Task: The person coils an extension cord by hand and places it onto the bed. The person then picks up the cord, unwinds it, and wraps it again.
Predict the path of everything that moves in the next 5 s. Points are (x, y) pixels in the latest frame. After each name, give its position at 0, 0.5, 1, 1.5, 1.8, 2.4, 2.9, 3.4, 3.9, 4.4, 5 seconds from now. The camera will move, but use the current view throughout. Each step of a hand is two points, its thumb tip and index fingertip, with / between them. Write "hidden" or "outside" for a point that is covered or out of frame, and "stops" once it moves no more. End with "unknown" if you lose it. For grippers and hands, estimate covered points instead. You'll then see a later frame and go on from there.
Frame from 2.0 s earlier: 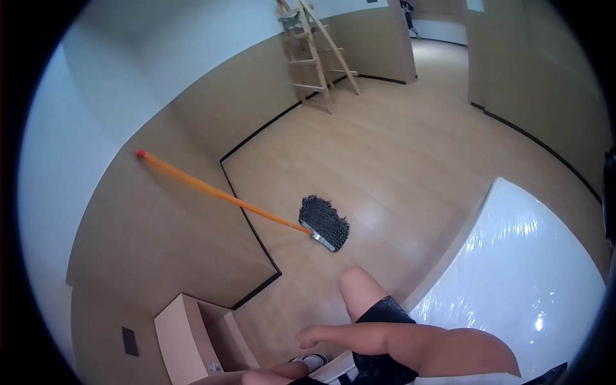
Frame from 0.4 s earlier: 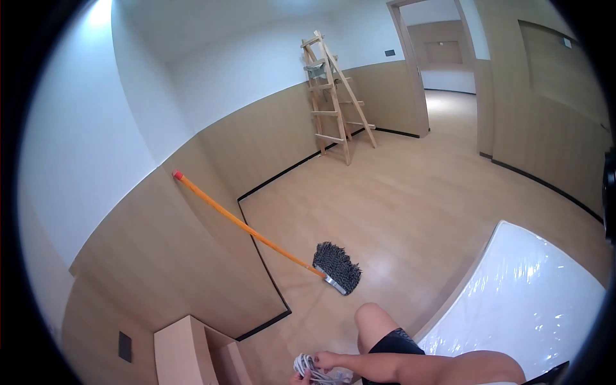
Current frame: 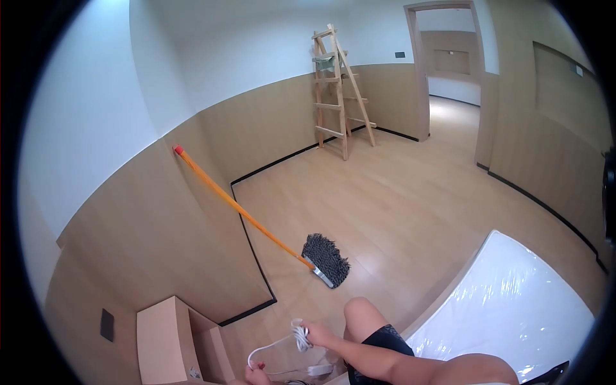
white extension cord with power strip: (300, 339) (289, 335) (283, 348) (271, 347) (274, 349) (266, 317) (275, 314) (249, 337) (246, 332) (258, 340) (263, 343)
left hand: (285, 365)/(285, 364) (283, 359)/(268, 357) (280, 352)/(276, 351) (255, 358)/(260, 358) (264, 361)/(263, 358) (247, 349)/(240, 341) (269, 360)/(264, 358) (270, 357)/(269, 357) (277, 351)/(280, 353) (286, 351)/(297, 352) (245, 358)/(254, 365)
right hand: (304, 336)/(302, 332) (298, 325)/(301, 327) (294, 331)/(294, 333) (297, 335)/(295, 341) (295, 328)/(291, 331) (294, 303)/(292, 303) (276, 287)/(278, 294) (291, 330)/(297, 333) (269, 309)/(273, 314) (303, 351)/(290, 342) (297, 368)/(287, 363)

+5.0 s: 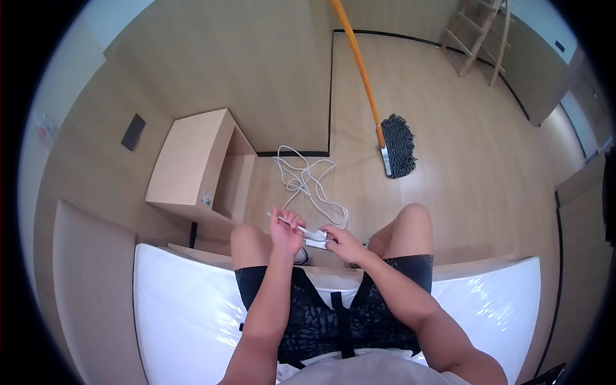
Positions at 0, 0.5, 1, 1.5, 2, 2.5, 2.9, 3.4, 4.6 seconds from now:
white extension cord with power strip: (310, 197) (303, 200) (299, 204) (295, 206) (297, 211) (320, 223) (330, 220) (314, 227) (320, 213)
left hand: (279, 206)/(285, 219) (296, 213)/(303, 225) (292, 211)/(301, 216) (254, 207)/(258, 207) (296, 218)/(300, 217) (334, 246)/(341, 239) (328, 255)/(345, 236) (315, 248)/(326, 248) (333, 228)/(330, 230)
right hand: (327, 245)/(320, 233) (329, 233)/(327, 230) (322, 233)/(320, 229) (334, 227)/(339, 229) (337, 237)/(340, 233) (336, 241)/(336, 234) (336, 234)/(341, 221) (336, 229)/(336, 203) (332, 223)/(334, 224)

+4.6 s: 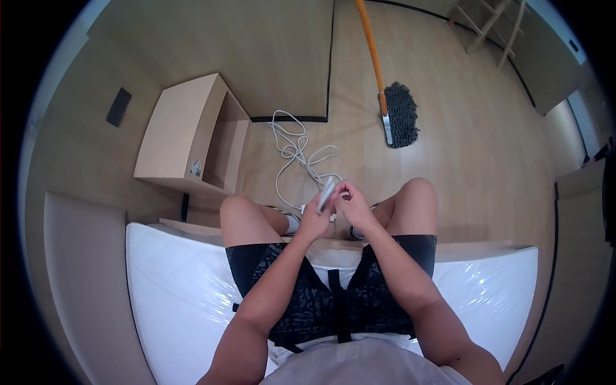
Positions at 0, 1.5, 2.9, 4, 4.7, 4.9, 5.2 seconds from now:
white extension cord with power strip: (318, 185) (318, 209) (325, 196) (284, 194) (306, 203) (299, 202) (307, 203)
left hand: (332, 201)/(329, 203) (330, 201)/(334, 215) (336, 205)/(333, 188) (269, 178)/(274, 169) (308, 192)/(318, 198) (297, 187)/(309, 192) (311, 192)/(321, 196)
right hand: (331, 196)/(333, 197) (331, 214)/(335, 194) (343, 196)/(337, 196) (319, 227)/(318, 239) (343, 217)/(344, 212) (335, 220)/(337, 215) (339, 218)/(339, 215)

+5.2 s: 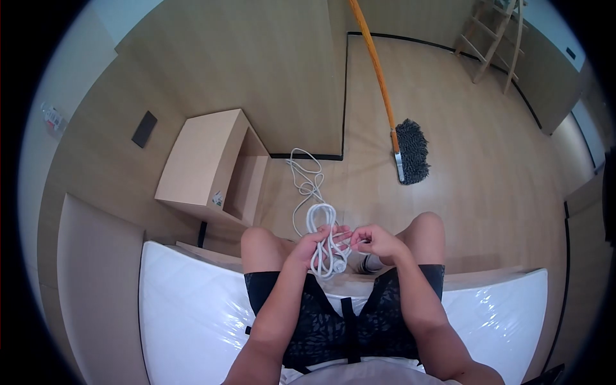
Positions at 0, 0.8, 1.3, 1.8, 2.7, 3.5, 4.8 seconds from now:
white extension cord with power strip: (324, 236) (316, 239) (341, 230) (339, 232) (278, 225) (269, 247) (317, 238)
left hand: (328, 226)/(337, 229) (317, 247)/(346, 236) (353, 239)/(349, 227) (358, 250)/(349, 230) (286, 232)/(296, 209) (255, 244)/(281, 228) (339, 251)/(329, 234)
right hand: (353, 250)/(353, 247) (348, 244)/(341, 236) (369, 216)/(360, 208) (346, 235)/(349, 233) (339, 234)/(337, 233) (338, 251)/(345, 250) (318, 254)/(325, 224)

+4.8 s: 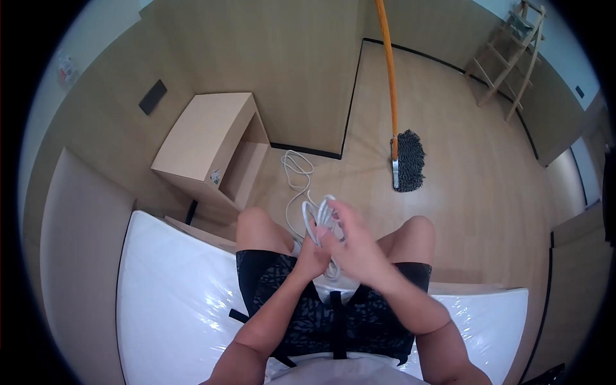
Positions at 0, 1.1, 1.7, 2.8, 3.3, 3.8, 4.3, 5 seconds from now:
white extension cord with power strip: (321, 219) (299, 220) (296, 228) (327, 249) (332, 235) (311, 218) (294, 217) (279, 221)
left hand: (338, 237)/(329, 220) (283, 205)/(304, 190) (282, 210)/(310, 204) (324, 238)/(358, 236) (341, 240)/(348, 238) (324, 226)/(329, 219) (309, 238)/(319, 207) (266, 207)/(284, 198)
right hand: (324, 232)/(333, 204) (330, 269)/(321, 276) (364, 228)/(363, 225) (355, 208)/(364, 189) (364, 180)/(361, 172) (320, 227)/(318, 206) (309, 262)/(308, 240) (327, 264)/(322, 272)

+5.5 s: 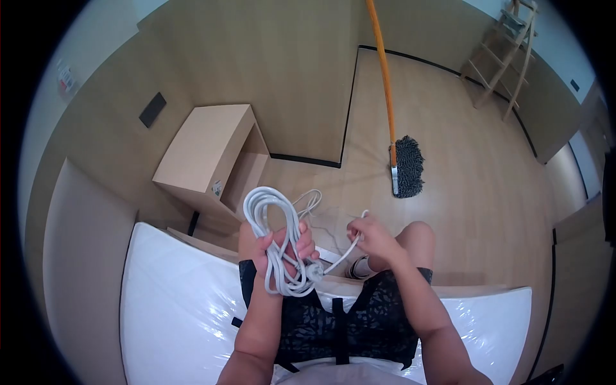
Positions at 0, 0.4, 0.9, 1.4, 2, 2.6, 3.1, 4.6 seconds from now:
white extension cord with power strip: (281, 243) (307, 249) (314, 270) (320, 246) (296, 247) (243, 234) (255, 240) (302, 254)
left hand: (266, 232)/(301, 225) (312, 246)/(325, 243) (318, 280)/(343, 259) (333, 250)/(324, 245) (313, 250)/(306, 227) (239, 225)/(237, 204) (229, 234)/(264, 209) (307, 270)/(310, 255)
right hand: (349, 243)/(352, 236) (352, 241)/(357, 232) (349, 218)/(347, 215) (343, 214)/(337, 200) (333, 255)/(325, 231) (344, 265)/(346, 276) (334, 247)/(339, 244) (398, 176)/(395, 178)

